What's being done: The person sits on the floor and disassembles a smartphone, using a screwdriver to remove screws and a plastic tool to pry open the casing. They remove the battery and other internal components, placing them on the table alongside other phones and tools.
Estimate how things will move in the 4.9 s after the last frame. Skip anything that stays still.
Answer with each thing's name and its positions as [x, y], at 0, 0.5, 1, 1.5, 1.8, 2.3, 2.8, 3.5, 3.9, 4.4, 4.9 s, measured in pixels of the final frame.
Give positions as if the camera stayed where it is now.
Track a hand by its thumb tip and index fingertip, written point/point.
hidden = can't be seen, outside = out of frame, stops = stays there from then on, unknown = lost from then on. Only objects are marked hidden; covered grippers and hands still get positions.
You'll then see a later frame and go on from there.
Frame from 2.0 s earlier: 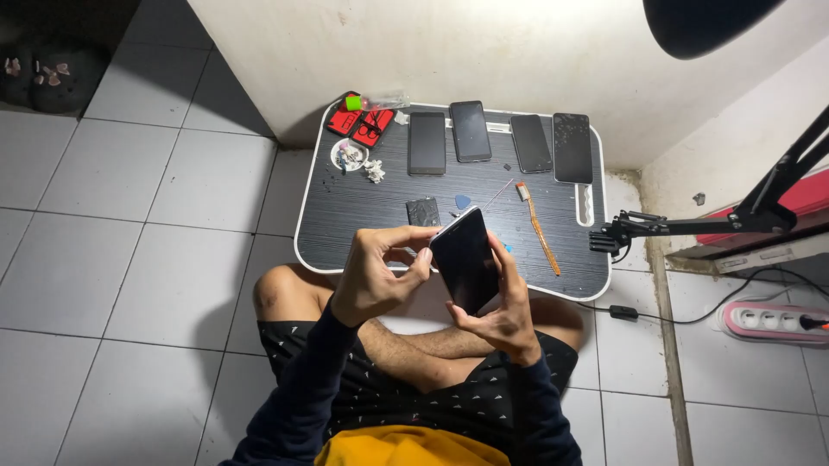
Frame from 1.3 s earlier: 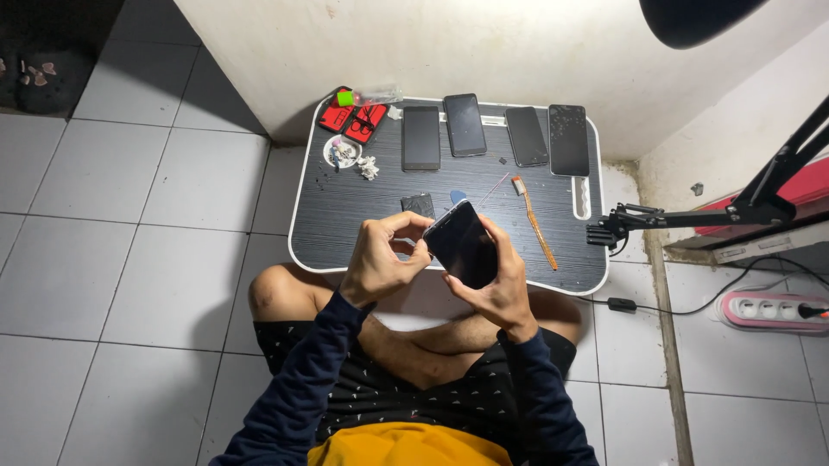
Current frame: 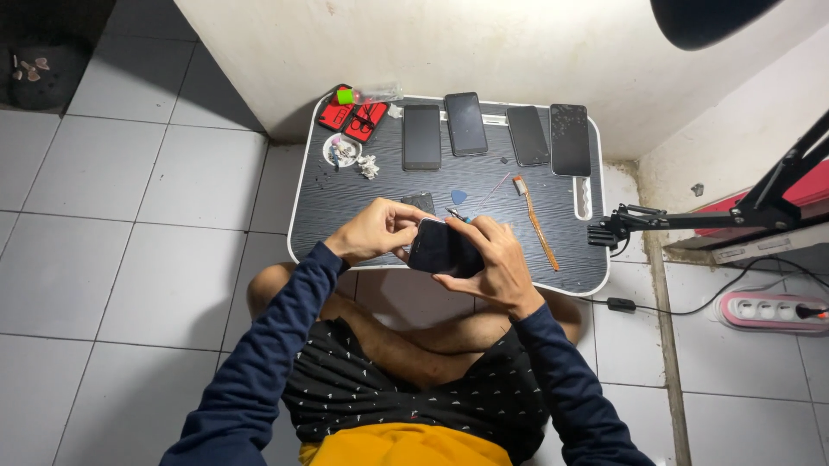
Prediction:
smartphone body with screen and circuit board: [444, 249] [427, 225] [437, 226] [460, 218] [460, 227] [461, 221] [464, 222] [468, 220] [428, 240] [426, 225] [427, 226]
gray phone back cover: hidden hidden [421, 226] [358, 220] [359, 215] [362, 218] [363, 220] [364, 207] stops
orange toothbrush: [536, 223] [536, 223] [536, 223] [536, 223] [536, 223] [536, 223] [536, 223] [536, 223] [536, 223] [537, 221] [479, 264]
left hand: [419, 233]/[441, 222] [400, 211]/[414, 194] [410, 213]/[403, 175] [336, 178]/[362, 174] [340, 171]/[349, 174] [335, 176]/[355, 175] [343, 184]/[351, 169] [354, 174]/[336, 158] [417, 214]/[443, 211] [404, 186]/[448, 193] [398, 190]/[448, 196]
right hand: [438, 275]/[447, 219] [416, 251]/[425, 203] [426, 212]/[424, 196] [487, 195]/[442, 193] [486, 206]/[443, 203] [512, 200]/[446, 200] [518, 202]/[449, 202] [521, 202]/[454, 201] [455, 221]/[436, 230] [527, 237]/[540, 224] [489, 287]/[483, 263]

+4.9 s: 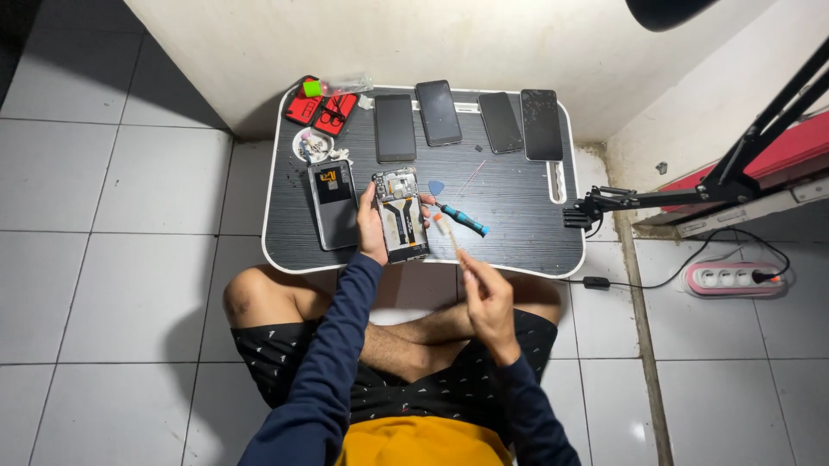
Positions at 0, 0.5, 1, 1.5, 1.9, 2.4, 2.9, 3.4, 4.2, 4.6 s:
orange toothbrush: [456, 251] [433, 255] [407, 267] [429, 237] [425, 224] [405, 227] [414, 213] [417, 213] [442, 275] [412, 293]
left hand: [369, 180]/[421, 184] [368, 185]/[420, 194] [369, 183]/[418, 189] [372, 186]/[421, 195] [362, 190]/[392, 191] [375, 186]/[421, 192] [378, 186]/[417, 185] [376, 191]/[421, 195] [362, 185]/[413, 191] [363, 186]/[414, 192]
right hand: [467, 273]/[460, 250] [438, 279]/[430, 254] [414, 284]/[404, 259] [435, 258]/[428, 232] [433, 247]/[425, 219] [410, 249]/[400, 222] [418, 236]/[413, 208] [418, 238]/[414, 209] [442, 301]/[437, 272] [421, 315]/[411, 292]

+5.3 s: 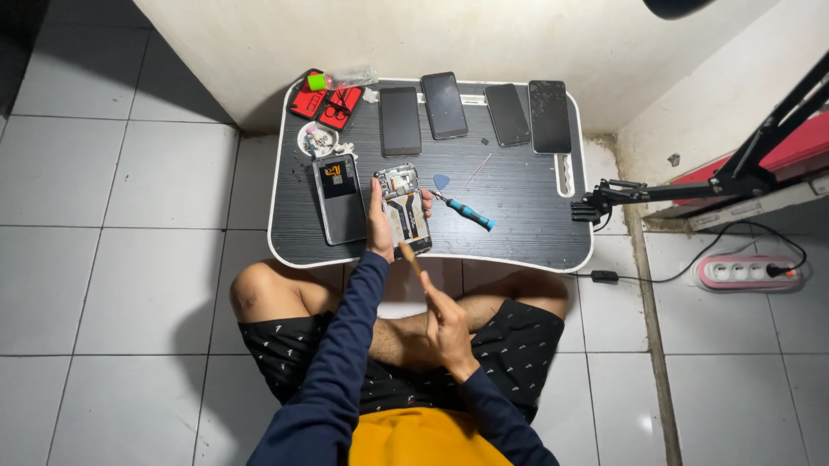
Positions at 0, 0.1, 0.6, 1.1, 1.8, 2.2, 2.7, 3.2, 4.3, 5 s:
orange toothbrush: [424, 278] [439, 270] [418, 277] [408, 242] [398, 217] [398, 209] [401, 210] [416, 211] [442, 196] [446, 239]
left hand: [372, 180]/[422, 187] [373, 180]/[420, 187] [372, 183]/[418, 186] [374, 186]/[415, 183] [373, 184]/[413, 180] [378, 184]/[417, 182] [377, 178]/[416, 174] [378, 184]/[418, 180] [390, 181]/[409, 170] [382, 181]/[415, 174]
right hand: [429, 301]/[422, 276] [440, 295]/[437, 264] [425, 302]/[417, 275] [416, 266]/[404, 238] [414, 243]/[395, 217] [411, 235]/[398, 208] [411, 236]/[399, 208] [422, 238]/[414, 209] [445, 219]/[442, 185] [450, 266]/[446, 237]

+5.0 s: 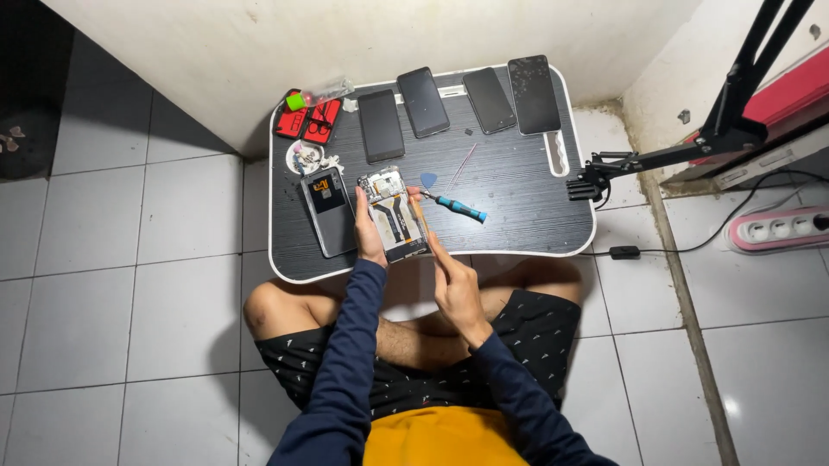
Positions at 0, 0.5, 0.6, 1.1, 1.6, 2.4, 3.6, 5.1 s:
smartphone body with screen and circuit board: [394, 214] [389, 213] [388, 212] [390, 213] [386, 212] [388, 212] [386, 211] [387, 195]
orange toothbrush: [431, 237] [443, 271] [450, 269] [436, 268] [434, 264] [431, 262] [410, 258] [411, 233]
left hand: [362, 188]/[395, 176] [352, 189]/[394, 179] [351, 188]/[393, 177] [354, 190]/[397, 180] [351, 192]/[395, 184] [354, 189]/[395, 181] [347, 189]/[387, 175] [388, 187]/[395, 171]
right hand: [439, 264]/[430, 235] [450, 296]/[439, 265] [455, 293]/[447, 264] [444, 293]/[433, 262] [443, 294]/[432, 261] [442, 290]/[431, 260] [425, 280]/[410, 256] [522, 153]/[518, 143]

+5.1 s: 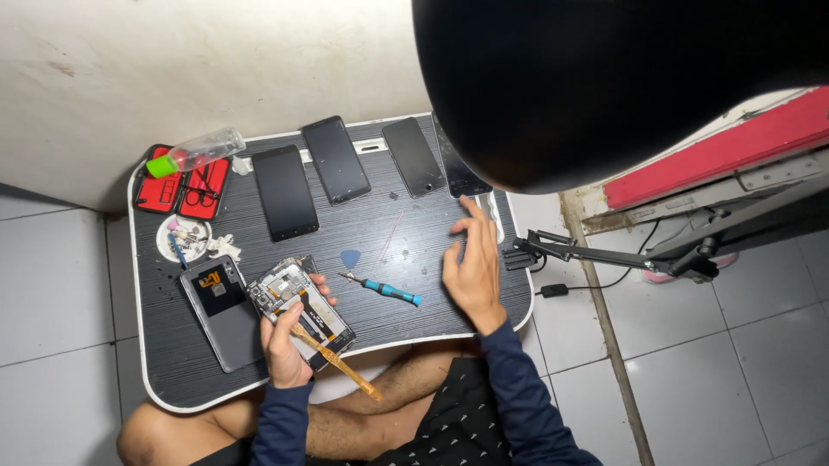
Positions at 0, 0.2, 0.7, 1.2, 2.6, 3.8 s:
left hand: [301, 305]/[309, 277] [298, 304]/[306, 279] [297, 304]/[305, 277] [295, 305]/[295, 267] stops
right hand: [459, 247]/[454, 237] [470, 232]/[466, 222] [444, 272]/[443, 274] [342, 382]/[355, 365] [338, 390]/[324, 364] [451, 230]/[445, 216]

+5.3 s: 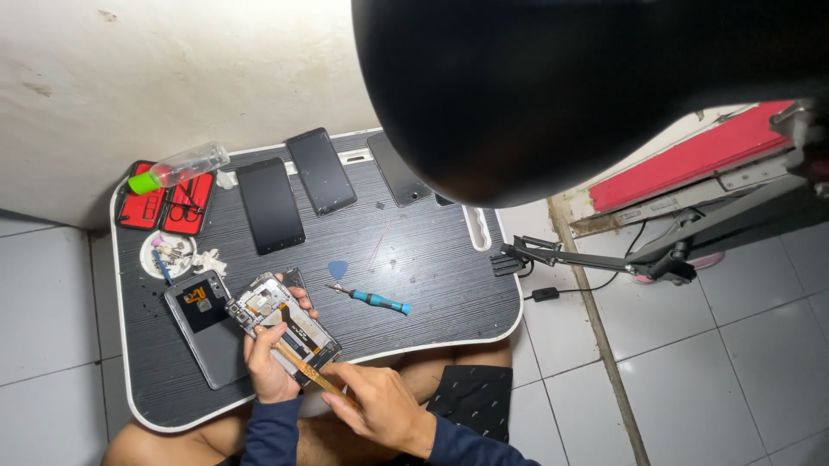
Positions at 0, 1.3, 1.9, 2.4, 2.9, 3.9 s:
smartphone body with screen and circuit board: [284, 329] [286, 331] [284, 330] [283, 338] [288, 343] [303, 328]
orange toothbrush: [306, 369] [296, 369] [294, 371] [301, 392] [320, 426] [291, 357]
left hand: [283, 325]/[279, 279] [274, 324]/[282, 285] [272, 323]/[282, 283] [273, 333]/[283, 289] [214, 335]/[285, 300] [255, 308]/[306, 282]
right hand: [326, 397]/[323, 373] [461, 239]/[453, 220] [458, 226]/[453, 205] [315, 414]/[322, 387] [334, 442]/[306, 421] [318, 393]/[295, 365]

